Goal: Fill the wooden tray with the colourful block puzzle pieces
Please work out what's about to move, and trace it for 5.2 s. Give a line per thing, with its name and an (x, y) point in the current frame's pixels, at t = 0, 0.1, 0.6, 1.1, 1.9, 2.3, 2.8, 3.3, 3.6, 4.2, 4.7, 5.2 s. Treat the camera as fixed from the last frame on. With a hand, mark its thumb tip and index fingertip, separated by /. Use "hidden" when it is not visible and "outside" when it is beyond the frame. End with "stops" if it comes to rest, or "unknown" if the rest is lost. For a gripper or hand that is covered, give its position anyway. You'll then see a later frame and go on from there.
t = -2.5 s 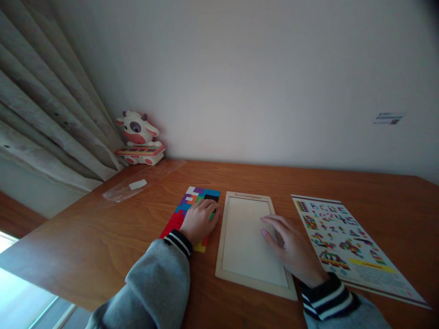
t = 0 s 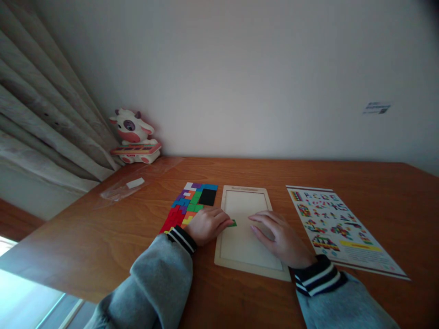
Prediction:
green square block: (191, 208) (191, 208) hidden hidden (221, 215) (240, 233) (250, 230) (260, 232) stops
green square block: (200, 207) (200, 207) (200, 207) (200, 207) (200, 207) (200, 207) (200, 207) (200, 207) (199, 209) (238, 228) (249, 212) (242, 215)
left hand: (231, 222)/(227, 223) (233, 225)/(233, 224) (215, 206)/(198, 210) (212, 207)/(199, 211) (220, 209)/(217, 217) (238, 226)/(235, 238) (217, 205)/(209, 212) (207, 204)/(191, 209) (204, 204)/(194, 209) (236, 222)/(232, 229) (235, 223)/(233, 227) (215, 206)/(208, 209)
right hand: (255, 227)/(249, 220) (254, 228)/(248, 221) (256, 226)/(249, 222) (256, 227)/(250, 222) (255, 228)/(249, 224) (249, 234)/(247, 238) (257, 230)/(259, 236) (266, 228)/(266, 233) (265, 223)/(263, 226) (247, 233)/(243, 229) (256, 218)/(253, 215) (256, 220)/(251, 217)

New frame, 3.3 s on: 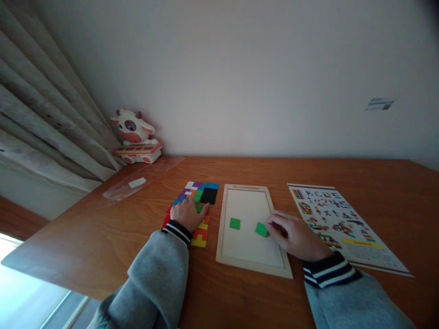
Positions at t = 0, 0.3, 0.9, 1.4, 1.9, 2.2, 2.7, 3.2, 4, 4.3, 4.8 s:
green square block: (199, 207) (200, 207) (239, 226) (250, 210) (243, 213) stops
green square block: (196, 198) (196, 198) (196, 198) (196, 198) (196, 198) (196, 198) (213, 206) (234, 216) (262, 210) stops
left hand: (208, 203)/(193, 207) (205, 203)/(196, 208) (237, 220)/(233, 227) (236, 221)/(234, 225) (216, 204)/(209, 208) (203, 200)/(189, 198) (199, 198)/(192, 201) (227, 218)/(226, 223) (213, 201)/(209, 206) (199, 197)/(195, 196) (202, 199)/(204, 196)
right hand: (268, 225)/(268, 231) (266, 220)/(264, 224) (248, 231)/(245, 227) (257, 216)/(254, 213) (257, 218)/(252, 215) (255, 221)/(251, 216) (255, 223)/(249, 216) (252, 227)/(245, 216) (270, 210)/(267, 203) (263, 217)/(257, 207) (263, 216)/(257, 209)

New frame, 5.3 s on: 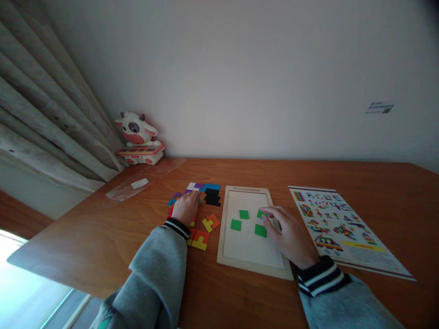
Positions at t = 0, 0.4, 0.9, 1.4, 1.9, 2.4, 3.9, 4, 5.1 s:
green square block: (236, 225) (236, 225) (237, 228) (238, 232) (238, 233) (237, 235) (235, 230) stops
green square block: (244, 215) (244, 215) (244, 214) (235, 204) stops
green square block: (199, 196) (234, 211) (255, 215) (248, 217) (248, 217) (249, 219) (245, 213) (246, 215) (247, 216)
left hand: (199, 196)/(202, 196) (232, 215)/(234, 209) (242, 225)/(250, 218) (240, 229)/(242, 211) (238, 231)/(250, 224) (244, 230)/(252, 223) (238, 219)/(240, 206) (238, 220)/(240, 206) (201, 203)/(201, 200)
right hand: (265, 217)/(260, 212) (259, 223)/(254, 215) (260, 221)/(257, 217) (257, 219)/(250, 215) (264, 228)/(254, 214) (260, 215)/(253, 212) (252, 234)/(244, 219) (253, 233)/(246, 221) (268, 224)/(263, 209)

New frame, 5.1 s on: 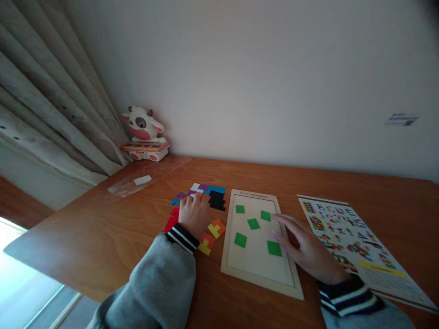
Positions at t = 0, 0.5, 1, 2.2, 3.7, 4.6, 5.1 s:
purple L-shaped block: hidden hidden hidden (247, 220) (250, 232) stops
purple L-shaped block: (180, 196) (180, 196) (180, 196) (180, 196) (180, 196) (188, 193) (192, 192)
left hand: (206, 206)/(206, 202) (194, 211)/(198, 211) (196, 208)/(199, 208) (244, 226)/(252, 224) (244, 251)/(255, 239) (189, 194)/(190, 192) (191, 194)/(190, 193)
right hand: (277, 235)/(271, 217) (277, 233)/(273, 216) (277, 234)/(271, 218) (267, 238)/(254, 228) (260, 242)/(249, 230) (266, 237)/(256, 226) (277, 227)/(272, 212)

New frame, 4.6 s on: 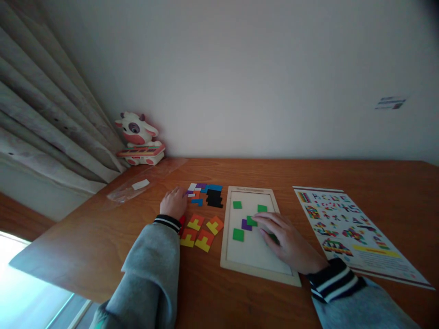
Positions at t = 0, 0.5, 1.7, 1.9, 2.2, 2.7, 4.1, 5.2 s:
purple L-shaped block: (185, 194) (189, 193) (262, 228) (258, 230) (259, 228) (259, 227) (256, 230) (256, 230)
purple L-shaped block: (189, 193) (189, 193) (189, 193) (189, 193) (189, 193) (189, 193) (189, 194) (249, 216)
left hand: (186, 194)/(187, 193) (187, 195)/(187, 194) (250, 234)/(256, 231) (250, 236)/(256, 231) (251, 236)/(256, 231) (252, 239)/(257, 232) (186, 196)/(190, 194) (250, 224)/(252, 218)
right hand: (262, 230)/(251, 220) (271, 219)/(266, 206) (263, 224)/(259, 222) (262, 227)/(258, 225) (261, 230)/(257, 223) (260, 230)/(257, 221) (262, 227)/(257, 221) (259, 231)/(253, 224)

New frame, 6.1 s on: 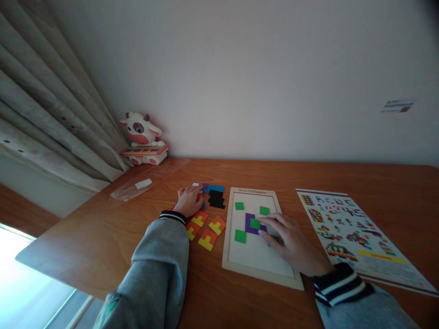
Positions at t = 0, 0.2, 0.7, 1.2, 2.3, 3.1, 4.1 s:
green square block: (274, 240) (274, 240) (274, 240) (274, 240) (274, 240) (274, 240) (286, 267)
purple L-shaped block: (201, 186) (201, 186) (200, 190) (197, 186) (268, 214) (262, 220) (262, 219)
left hand: (202, 196)/(205, 187) (202, 195)/(205, 188) (204, 194)/(205, 189) (196, 187)/(198, 184) (256, 239)/(262, 230) (256, 238)/(261, 232) (245, 249)/(239, 252)
right hand: (263, 232)/(256, 221) (263, 232)/(256, 222) (263, 233)/(257, 222) (263, 233)/(257, 221) (269, 217)/(266, 213) (263, 232)/(258, 218) (277, 259)/(271, 216)

